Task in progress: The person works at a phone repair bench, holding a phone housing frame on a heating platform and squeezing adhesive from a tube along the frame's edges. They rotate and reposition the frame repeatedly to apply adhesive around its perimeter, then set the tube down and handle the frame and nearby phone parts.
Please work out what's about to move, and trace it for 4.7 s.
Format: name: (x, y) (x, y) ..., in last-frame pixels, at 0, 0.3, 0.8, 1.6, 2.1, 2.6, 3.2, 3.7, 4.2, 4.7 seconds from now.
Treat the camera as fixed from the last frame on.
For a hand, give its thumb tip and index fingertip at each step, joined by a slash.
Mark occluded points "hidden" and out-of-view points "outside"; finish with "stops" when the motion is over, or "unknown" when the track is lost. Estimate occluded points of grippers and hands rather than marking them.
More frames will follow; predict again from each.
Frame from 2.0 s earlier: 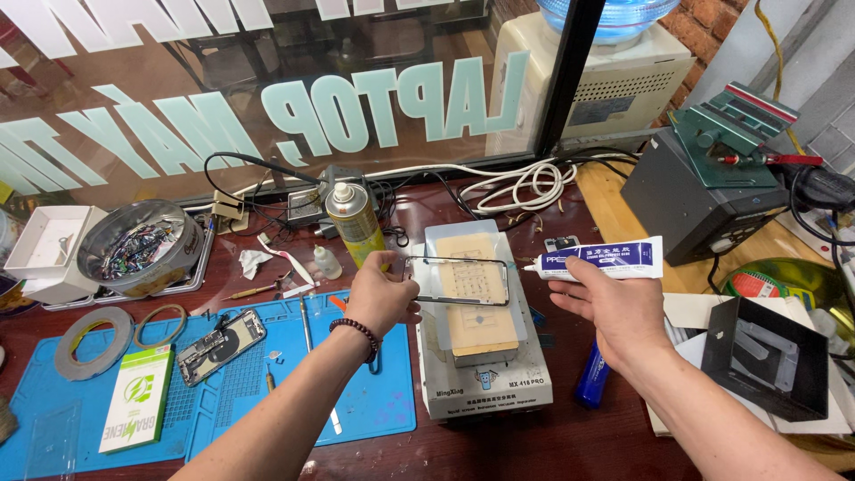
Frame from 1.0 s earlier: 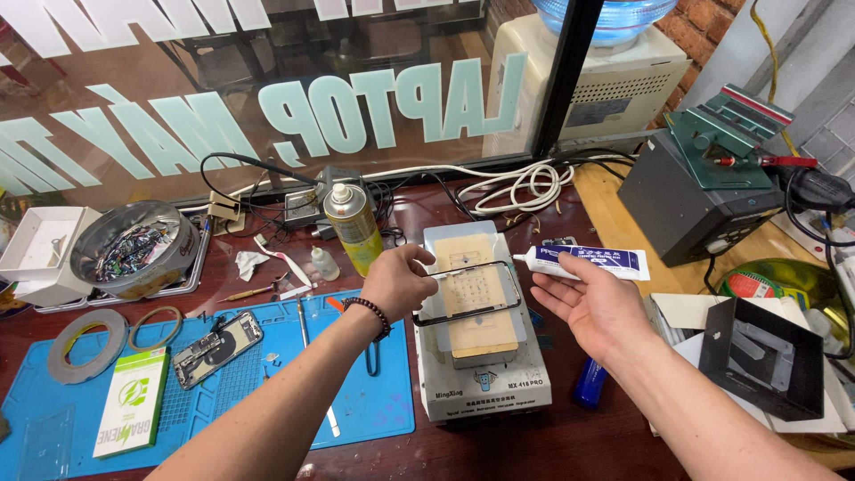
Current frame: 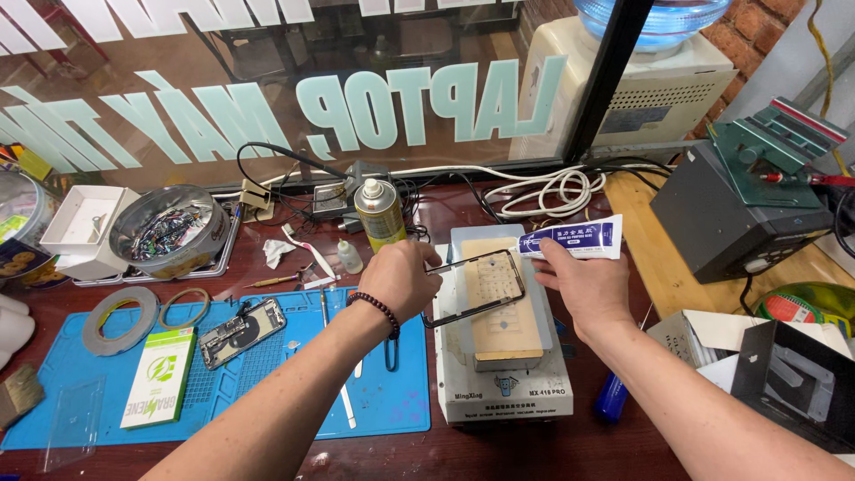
blue and white adhesive tube: (570, 240) (575, 241) (552, 243) (547, 243) (547, 246) (545, 247) (545, 248) (547, 248) stops
right hand: (546, 242)/(549, 238) (549, 242)/(548, 238) (527, 248)/(528, 248) (523, 249)/(523, 251) (522, 252)/(522, 253) stops

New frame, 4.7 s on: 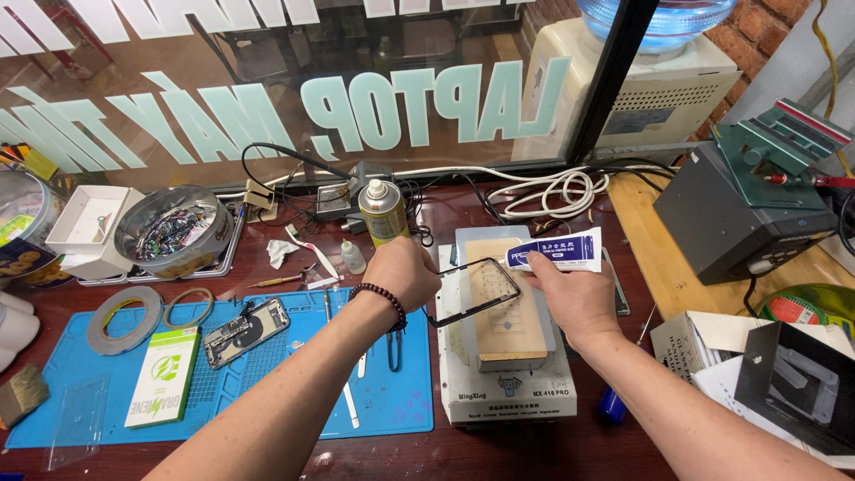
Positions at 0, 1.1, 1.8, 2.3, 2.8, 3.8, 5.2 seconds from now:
black rectangular phone bezel frame: (470, 291) (469, 292) (469, 292) (462, 285) (457, 281) stops
blue and white adhesive tube: (556, 251) (559, 258) (563, 262) (584, 258) (562, 252) (541, 250) (543, 254)
left hand: (426, 279)/(433, 277) (424, 281)/(432, 277) (425, 281)/(432, 278) (421, 275)/(425, 269) (415, 274)/(420, 268) stops
right hand: (530, 257)/(530, 259) (535, 263)/(533, 263) (537, 266)/(535, 268) (557, 259)/(557, 256) (537, 255)/(538, 254) (518, 255)/(516, 261) (522, 258)/(518, 265)

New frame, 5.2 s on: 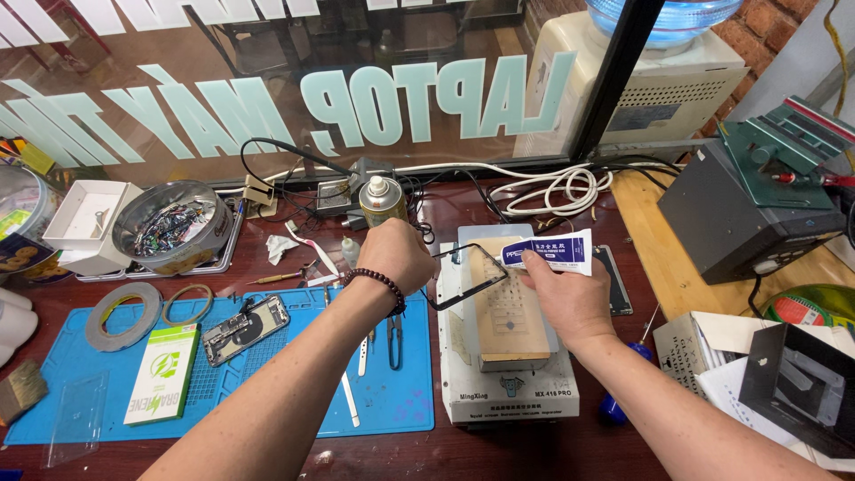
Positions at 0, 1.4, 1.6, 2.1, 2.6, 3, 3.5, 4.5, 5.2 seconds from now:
black rectangular phone bezel frame: (462, 275) (464, 276) (466, 275) (465, 276) (465, 277) (460, 285) (468, 310) (469, 307) (479, 307)
blue and white adhesive tube: (548, 253) (560, 259) (562, 258) (563, 259) (568, 260) (585, 261) (605, 265) (611, 269) (616, 272)
left hand: (423, 264)/(423, 259) (425, 264)/(424, 260) (427, 264)/(426, 260) (425, 262)/(424, 259) (425, 263)/(426, 258) (427, 273)/(424, 271) (449, 331)/(447, 310) (453, 323)/(437, 282) (452, 265)/(470, 287)
right hand: (526, 257)/(522, 263) (538, 265)/(534, 270) (540, 264)/(537, 270) (542, 265)/(538, 271) (544, 266)/(538, 273) (555, 264)/(552, 263) (580, 259)/(578, 259) (586, 265)/(585, 262) (590, 267)/(588, 264)

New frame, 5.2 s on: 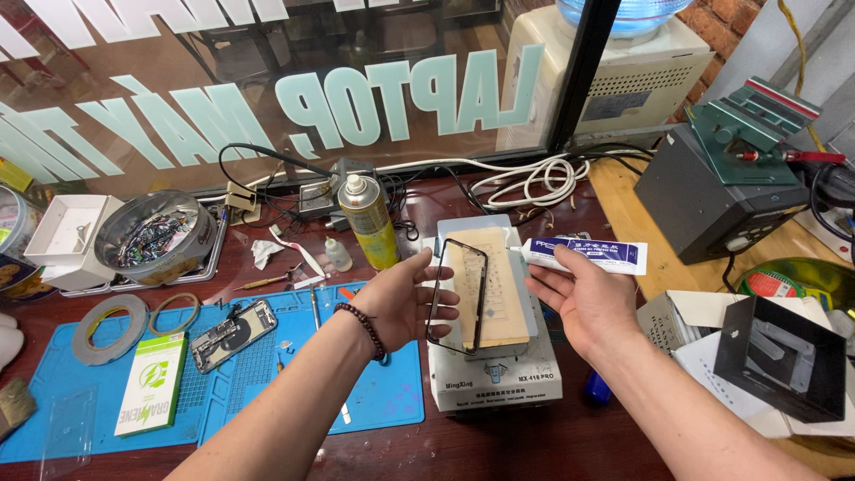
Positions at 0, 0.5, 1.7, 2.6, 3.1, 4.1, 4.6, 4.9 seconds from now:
black rectangular phone bezel frame: (457, 295) (463, 298) (469, 293) (469, 294) (470, 294) (477, 289) stops
blue and white adhesive tube: (585, 254) (567, 238) (518, 230) stops
left hand: (428, 256)/(447, 277) (441, 275)/(455, 282) (436, 276)/(451, 281) (436, 276)/(451, 280) (439, 280)/(451, 283) (451, 272)/(461, 276) stops
right hand: (560, 251)/(559, 248) (539, 240)/(540, 235) (495, 235)/(494, 236) (496, 236)/(495, 240) stops

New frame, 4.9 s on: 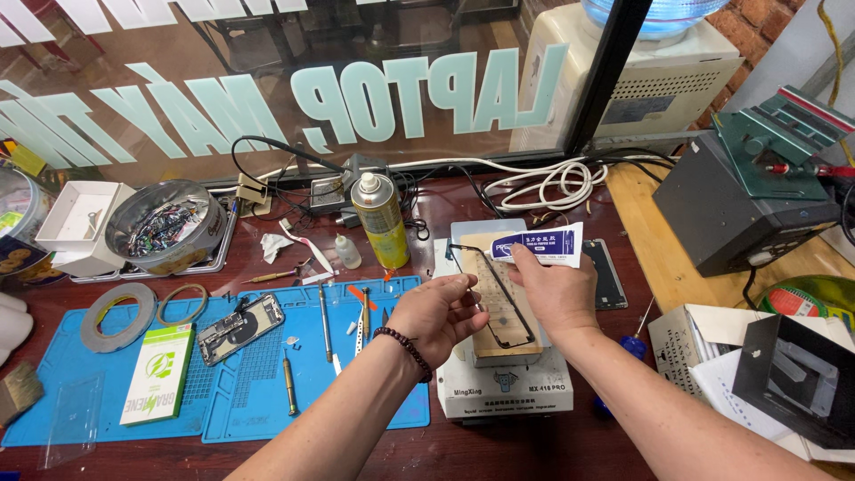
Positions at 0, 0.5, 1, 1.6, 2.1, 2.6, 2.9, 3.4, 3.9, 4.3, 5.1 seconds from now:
blue and white adhesive tube: (538, 244) (540, 249) (541, 252) (550, 260) (555, 267) (560, 272) (562, 277) (569, 284) (575, 293) (581, 299) (590, 302)
right hand: (515, 248)/(512, 252) (516, 251)/(513, 257) (517, 254)/(515, 258) (526, 262)/(522, 268) (531, 269)/(528, 274) (536, 275)/(531, 279) (538, 279)/(534, 282) (543, 286)/(539, 285) (549, 293)/(547, 291) (554, 301)/(549, 299) (561, 310)/(557, 312)

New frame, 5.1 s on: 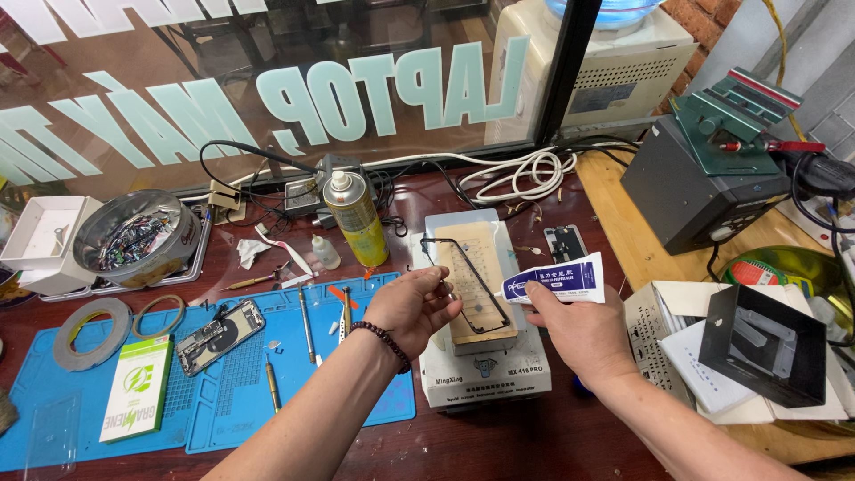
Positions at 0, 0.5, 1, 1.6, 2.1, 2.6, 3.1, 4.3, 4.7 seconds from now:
black rectangular phone bezel frame: (465, 286) (464, 286) (463, 287) (462, 287) (462, 288) (423, 230) stops
blue and white adhesive tube: (556, 281) (558, 282) (564, 287) (569, 295) (572, 297) (586, 222) (537, 216) (521, 225) (522, 226)
left hand: (434, 270)/(446, 274) (433, 271)/(444, 276) (433, 275)/(443, 276) (431, 275)/(441, 276) (432, 274)/(443, 277) (396, 221)/(408, 225) (410, 238)/(421, 240) stops
right hand: (529, 289)/(526, 292) (532, 291)/(527, 294) (539, 300)/(534, 302) (543, 307)/(540, 309) (549, 309)/(545, 310) (560, 223)/(558, 221) (509, 223)/(510, 220) (495, 231)/(495, 234) (496, 233)/(497, 235)

